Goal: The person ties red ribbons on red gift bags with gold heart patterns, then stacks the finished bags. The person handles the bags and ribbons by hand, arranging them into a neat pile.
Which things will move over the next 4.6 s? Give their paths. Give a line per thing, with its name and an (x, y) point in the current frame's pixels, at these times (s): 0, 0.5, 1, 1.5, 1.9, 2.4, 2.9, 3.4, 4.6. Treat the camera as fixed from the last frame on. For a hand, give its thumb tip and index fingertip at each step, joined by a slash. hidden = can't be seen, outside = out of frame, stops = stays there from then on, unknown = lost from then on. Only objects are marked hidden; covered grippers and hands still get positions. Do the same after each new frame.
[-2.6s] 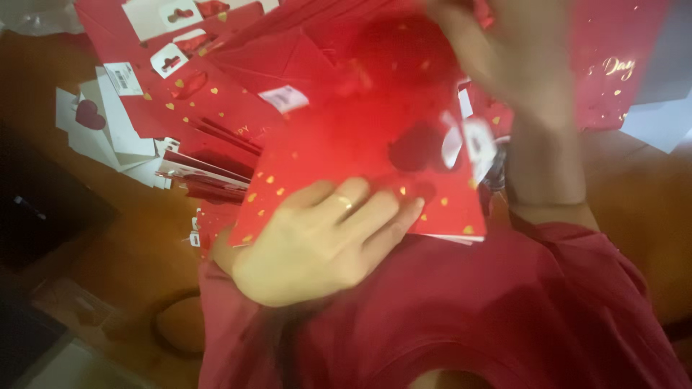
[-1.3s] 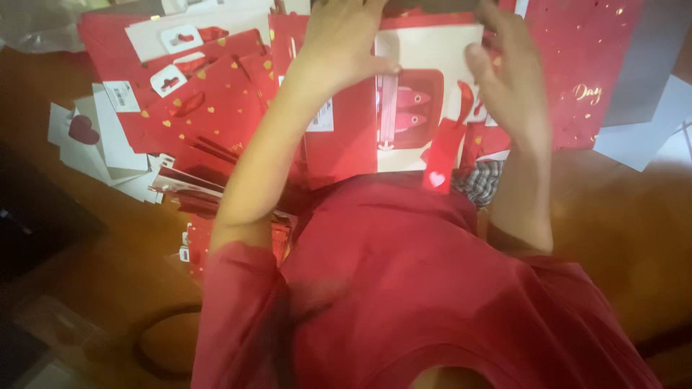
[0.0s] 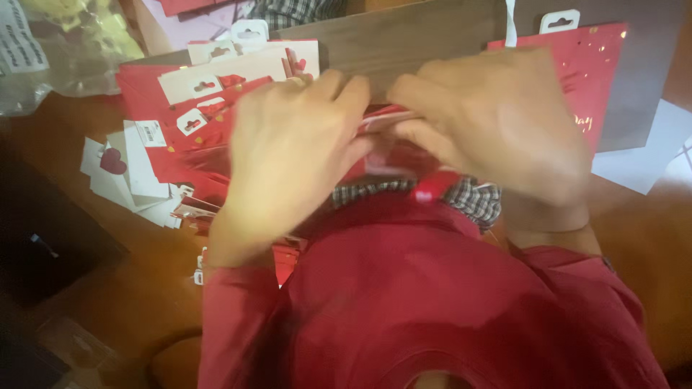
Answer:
stack of red gift bags: (378, 135) (394, 92) (399, 87) (369, 90) (357, 88) (341, 86) (335, 81) (300, 109) (358, 68)
left hand: (360, 150)/(340, 115) (363, 94)/(352, 38) (406, 99)/(405, 22) (399, 86)/(419, 26) (420, 85)/(430, 52) (344, 105)/(304, 9) (369, 104)/(296, 37) (325, 86)/(225, 25) (378, 138)/(382, 110)
right hand: (407, 137)/(421, 110) (407, 90)/(399, 31) (554, 48)/outside (491, 59)/outside (472, 73)/(585, 6) (456, 74)/outside (447, 74)/(487, 19) (445, 76)/(480, 31) (415, 144)/(413, 129)

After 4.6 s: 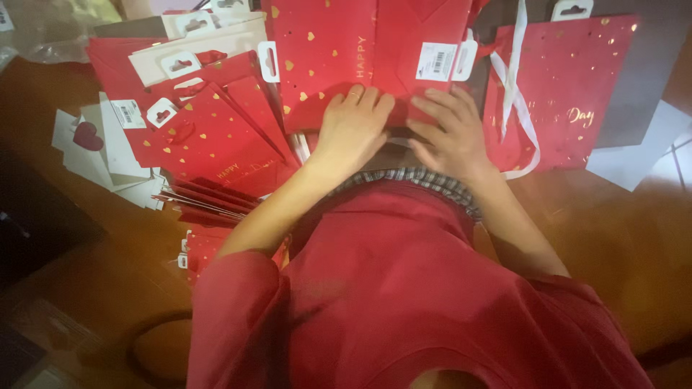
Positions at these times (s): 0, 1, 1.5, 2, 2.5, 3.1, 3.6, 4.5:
stack of red gift bags: (368, 54) (379, 71) (389, 77) (426, 69) (445, 99) stops
red gift bag with gold hearts: hidden hidden hidden hidden (341, 38) (342, 40) (356, 33) (351, 34)
white ribbon: (512, 59) (512, 59) (512, 59) (512, 59) (512, 59) (512, 59) (526, 52) (549, 40)
red ribbon: hidden hidden hidden hidden (498, 59) (498, 59) (527, 9) outside
left hand: (379, 130)/(385, 102) (332, 64)/(282, 26) (335, 42)/(328, 39) (419, 41)/(390, 21) (451, 53)/outside (432, 71)/outside (440, 75)/(468, 6) (446, 88)/(454, 16)
right hand: (417, 138)/(416, 123) (419, 82)/(436, 35) (442, 61)/(462, 21) (422, 101)/(437, 71) (438, 122)/(424, 116) (562, 42)/(563, 29) (518, 28)/(517, 25) outside

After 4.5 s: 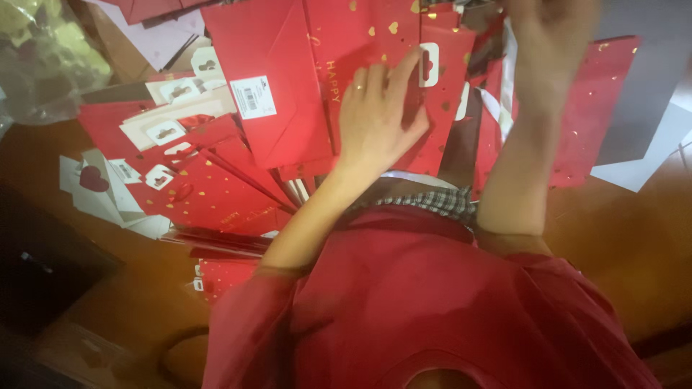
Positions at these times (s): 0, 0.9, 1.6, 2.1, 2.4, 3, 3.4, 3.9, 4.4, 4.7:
white ribbon: (508, 59) (507, 79) (509, 74) (405, 83) (396, 79) (388, 104) (391, 80) (419, 84) stops
red ribbon: (487, 38) (509, 74) (500, 55) stops
left hand: (418, 109)/(414, 45) (368, 96)/(368, 68) (373, 90)/(370, 60) (373, 79)/(369, 45) (371, 90)/(372, 55) (377, 81)/(375, 49) (377, 83)/(375, 51) (379, 80)/(377, 46) (389, 77)/(388, 49) (397, 84)/(392, 57)
right hand: (528, 4)/outside (562, 50)/(556, 55) (536, 9)/(536, 16) (411, 50)/(396, 50) (407, 83)/(397, 63) (393, 95)/(398, 85) (410, 81)/(399, 72) (405, 84)/(405, 74) (420, 83)/(417, 76) (422, 84)/(422, 75)

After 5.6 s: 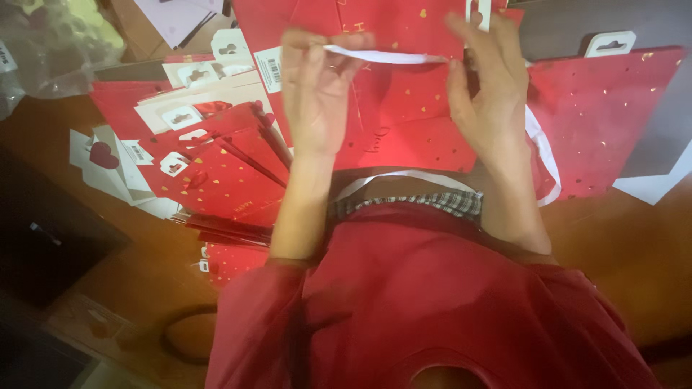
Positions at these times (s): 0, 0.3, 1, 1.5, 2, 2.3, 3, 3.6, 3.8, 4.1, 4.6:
red gift bag with gold hearts: (362, 49) (368, 43) (362, 50) (353, 49) (346, 49) (345, 54) (340, 54) (344, 65) (327, 53) (354, 103) (379, 56)
white ribbon: (384, 56) (368, 58) (396, 86) (420, 103) (419, 98) (401, 126) (495, 28) (428, 87) (415, 69) (432, 70) (455, 73)
left hand: (321, 47)/(326, 47) (284, 53)/(292, 51) (368, 7)/outside (426, 30)/(432, 23) (419, 35)/(415, 32) (430, 43)/(413, 40) (432, 51)/(424, 19) (414, 60)/(415, 17) (407, 93)/(404, 74) (467, 157)/(473, 151) (463, 164)/(448, 142)
right hand: (460, 64)/(459, 28) (459, 64)/(447, 45) (446, 111)/(443, 101) (457, 44)/outside (451, 53)/(452, 13) (481, 54)/(456, 37) (568, 16)/(568, 16) (435, 144)/(427, 142) (438, 125)/(427, 105) (470, 100)/(454, 82) (435, 147)/(429, 138)

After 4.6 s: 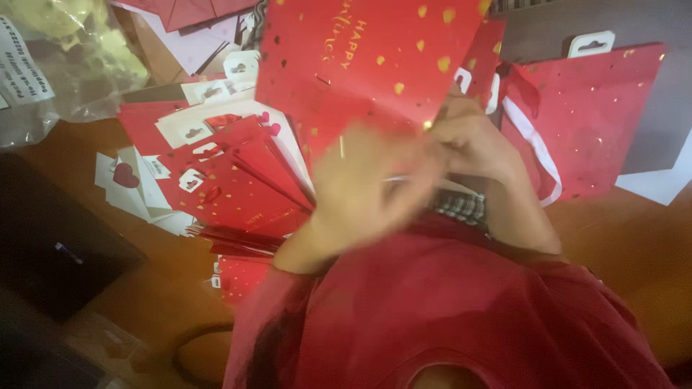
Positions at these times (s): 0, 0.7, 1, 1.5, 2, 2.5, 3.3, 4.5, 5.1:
red gift bag with gold hearts: (362, 65) (352, 72) (348, 67) (359, 64) (364, 59) (356, 60) (354, 61) (360, 55) (360, 62)
white ribbon: (438, 77) (468, 77) (466, 81) (473, 59) (468, 63) (474, 52) hidden hidden (471, 45)
white ribbon: (537, 146) (538, 114) (504, 111) (443, 106) (532, 149) (533, 150) (442, 92) (423, 114) (421, 116)
left hand: (448, 165)/(430, 144) (431, 79)/(419, 71) (422, 77)/(417, 72) (413, 93)/(419, 67) (417, 105)/(421, 91) (411, 91)/(406, 73) (427, 92)/(425, 84) (433, 52)/(443, 25) (424, 62)/(420, 58)
right hand: (426, 149)/(420, 141) (500, 104)/(499, 99) (509, 94)/(514, 89) (436, 106)/(439, 103) (443, 110)/(446, 102) (431, 108)/(445, 65) (451, 100)/(442, 78) (448, 101)/(476, 40) (456, 93)/(458, 57)

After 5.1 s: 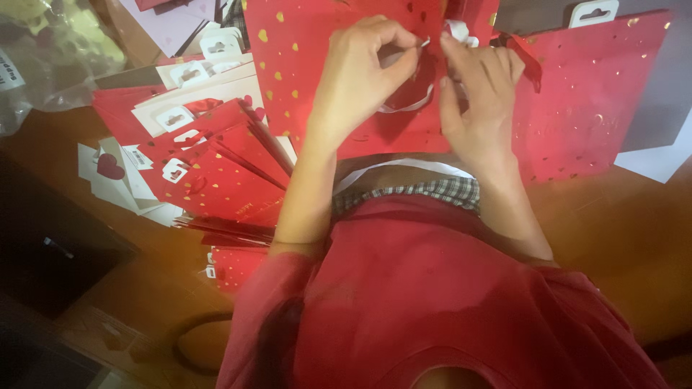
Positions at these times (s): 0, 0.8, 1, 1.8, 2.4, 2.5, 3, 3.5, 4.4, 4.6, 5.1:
red gift bag with gold hearts: (346, 54) (343, 54) (352, 59) (349, 60) (354, 69) (349, 72) (352, 49) stops
white ribbon: (457, 30) hidden hidden (464, 101) (458, 86) (457, 83) (450, 66) stops
white ribbon: (405, 105) (401, 103) (402, 102) (488, 23) (460, 38) (455, 41) (426, 56) stops
white ribbon: (402, 163) (402, 163) (402, 163) (402, 163) (402, 163) (402, 163) (402, 163) (476, 157) (596, 95) (599, 117) (640, 58)
left hand: (412, 51)/(408, 47) (420, 25)/(412, 24) (404, 9)/(412, 11) (452, 72)/outside (421, 97)/(429, 25) (423, 88)/(431, 20) (430, 147)/(436, 134) (429, 153)/(427, 142) (510, 134)/(485, 62) (508, 108)/(473, 46) (545, 88)/(521, 30)
right hand: (448, 82)/(447, 44) (446, 41)/(445, 29) (457, 37)/(455, 28) (591, 14)/(581, 10) (422, 120)/(422, 106) (424, 110)/(424, 99) (469, 108)/(469, 118) (454, 120)/(455, 119) (579, 72)/(579, 48) (553, 70)/(555, 50) (537, 81)/(573, 42)

